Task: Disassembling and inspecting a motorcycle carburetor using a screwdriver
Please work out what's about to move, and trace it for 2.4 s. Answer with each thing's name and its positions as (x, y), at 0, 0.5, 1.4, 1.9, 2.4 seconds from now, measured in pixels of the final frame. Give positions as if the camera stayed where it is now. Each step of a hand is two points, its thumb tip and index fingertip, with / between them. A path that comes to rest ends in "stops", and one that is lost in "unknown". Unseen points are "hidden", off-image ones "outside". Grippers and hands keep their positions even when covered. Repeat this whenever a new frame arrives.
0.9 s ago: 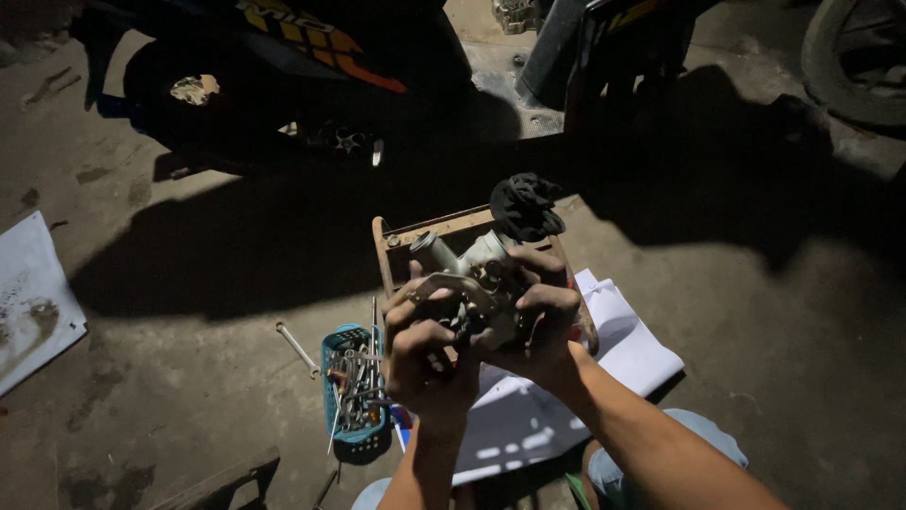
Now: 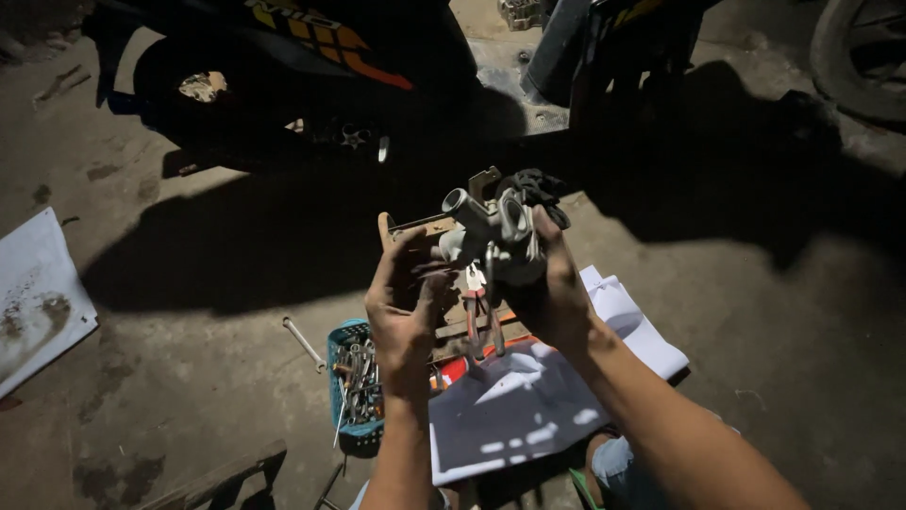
silver carburetor with attached cable: (494, 238) (484, 263) (370, 266) stops
left hand: (446, 277)/(423, 232) (504, 322)/(443, 215) (363, 272)/(322, 260) (368, 289)/(365, 260) (368, 286)/(374, 273)
right hand: (501, 255)/(502, 224) (507, 234)/(486, 249) (532, 255)/(528, 211) (550, 218)/(541, 198) (542, 221)/(548, 195)

